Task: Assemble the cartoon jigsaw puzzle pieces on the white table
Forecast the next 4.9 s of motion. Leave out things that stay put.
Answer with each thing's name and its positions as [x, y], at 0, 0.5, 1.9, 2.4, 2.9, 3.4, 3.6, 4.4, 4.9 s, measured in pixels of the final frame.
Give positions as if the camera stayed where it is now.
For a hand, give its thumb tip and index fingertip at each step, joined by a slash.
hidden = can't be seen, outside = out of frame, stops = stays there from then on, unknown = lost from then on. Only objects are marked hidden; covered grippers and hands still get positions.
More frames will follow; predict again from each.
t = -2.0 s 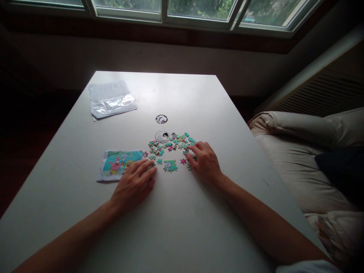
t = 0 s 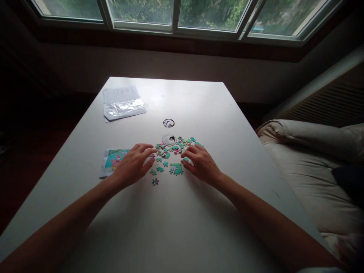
gray-green puzzle piece: hidden hidden hidden hidden hidden hidden hidden [161, 150] [173, 173]
left hand: [155, 158]/[159, 151] [158, 146]/[159, 144] [153, 148]/[154, 146] [148, 140]/[147, 143] [152, 147]/[154, 145] [154, 150]/[159, 148] [155, 151]/[159, 148] [162, 153]/[162, 152] [173, 174]/[171, 173]
right hand: [183, 161]/[182, 159] [168, 159]/[168, 157] [160, 146]/[163, 144] [160, 146]/[161, 144] [162, 142]/[161, 140] [184, 157]/[183, 159] [187, 159]/[185, 161] [185, 162]/[183, 164] [182, 170]/[181, 171]

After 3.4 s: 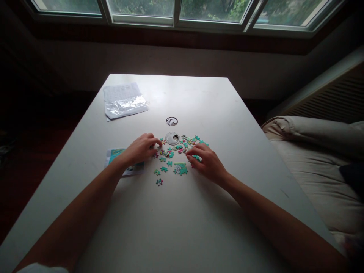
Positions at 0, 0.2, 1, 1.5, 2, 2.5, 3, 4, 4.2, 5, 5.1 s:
gray-green puzzle piece: hidden hidden [165, 150] [178, 173] [179, 177] stops
left hand: [158, 149]/[163, 147] [158, 150]/[162, 147] [165, 152]/[166, 151] [178, 174]/[176, 173] [174, 170]/[178, 166] [174, 170]/[175, 168] stops
right hand: [189, 156]/[187, 158] [191, 159]/[189, 161] [190, 161]/[188, 163] [186, 170]/[185, 171] [186, 181]/[184, 179] [182, 181]/[182, 181] [179, 180]/[180, 177] [180, 178]/[180, 176] [183, 176]/[183, 177] [181, 180]/[176, 175] [181, 180]/[177, 175]

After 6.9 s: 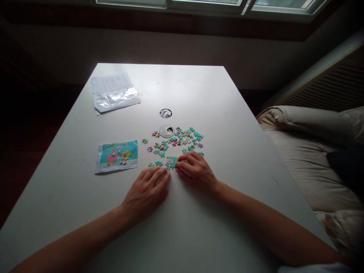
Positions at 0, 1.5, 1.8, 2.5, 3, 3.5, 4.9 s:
joined section of green puzzle pieces: [172, 162] [174, 165] [174, 164] [174, 166] [175, 167] [177, 169] [177, 152]
gray-green puzzle piece: hidden hidden hidden [168, 171] [170, 173] [170, 175] [170, 156]
left hand: [165, 188]/[171, 176] [165, 184]/[172, 173] [166, 183]/[171, 174] [166, 183]/[169, 177] [167, 186]/[170, 179] [165, 182]/[169, 176] [171, 158]/[170, 162]
right hand: [178, 169]/[176, 168] [174, 171]/[172, 162] [174, 170]/[170, 166] [174, 172]/[174, 159] [175, 170]/[176, 162] [179, 164]/[178, 159] [172, 154]/[176, 156]

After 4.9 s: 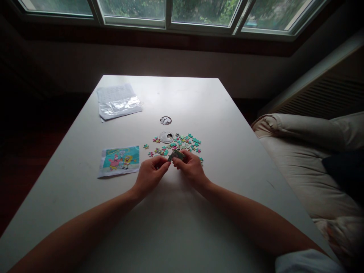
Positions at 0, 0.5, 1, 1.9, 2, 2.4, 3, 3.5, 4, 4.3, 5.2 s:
left hand: [171, 162]/[170, 167] [171, 165]/[170, 168] [166, 158]/[165, 164] [166, 161]/[166, 165] [166, 161]/[166, 165] [167, 159]/[168, 164] [166, 159]/[167, 164] [167, 159]/[168, 162] [169, 161]/[167, 160] [169, 162]/[167, 159] [169, 163]/[167, 165]

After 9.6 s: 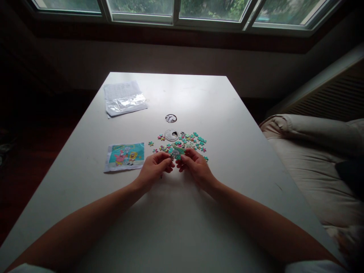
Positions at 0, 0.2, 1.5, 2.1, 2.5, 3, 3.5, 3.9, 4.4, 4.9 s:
joined section of green puzzle pieces: [179, 153] [179, 154] [178, 165] stops
gray-green puzzle piece: [172, 157] [172, 159] [177, 185] stops
left hand: [174, 159]/[172, 160] [174, 160]/[173, 161] [162, 149]/[161, 148] [164, 150]/[164, 149] [168, 153]/[166, 149] [169, 152]/[168, 149] [167, 152]/[171, 149] [167, 152]/[169, 152] [162, 152]/[167, 151] [166, 155]/[170, 150]
right hand: [181, 155]/[182, 155] [182, 154]/[185, 155] [195, 150]/[194, 152] [197, 159]/[195, 161] [200, 153]/[198, 155] [199, 155]/[196, 158] [199, 155]/[196, 158] [198, 156]/[196, 158] [206, 152]/[203, 154] [214, 144]/[211, 145]

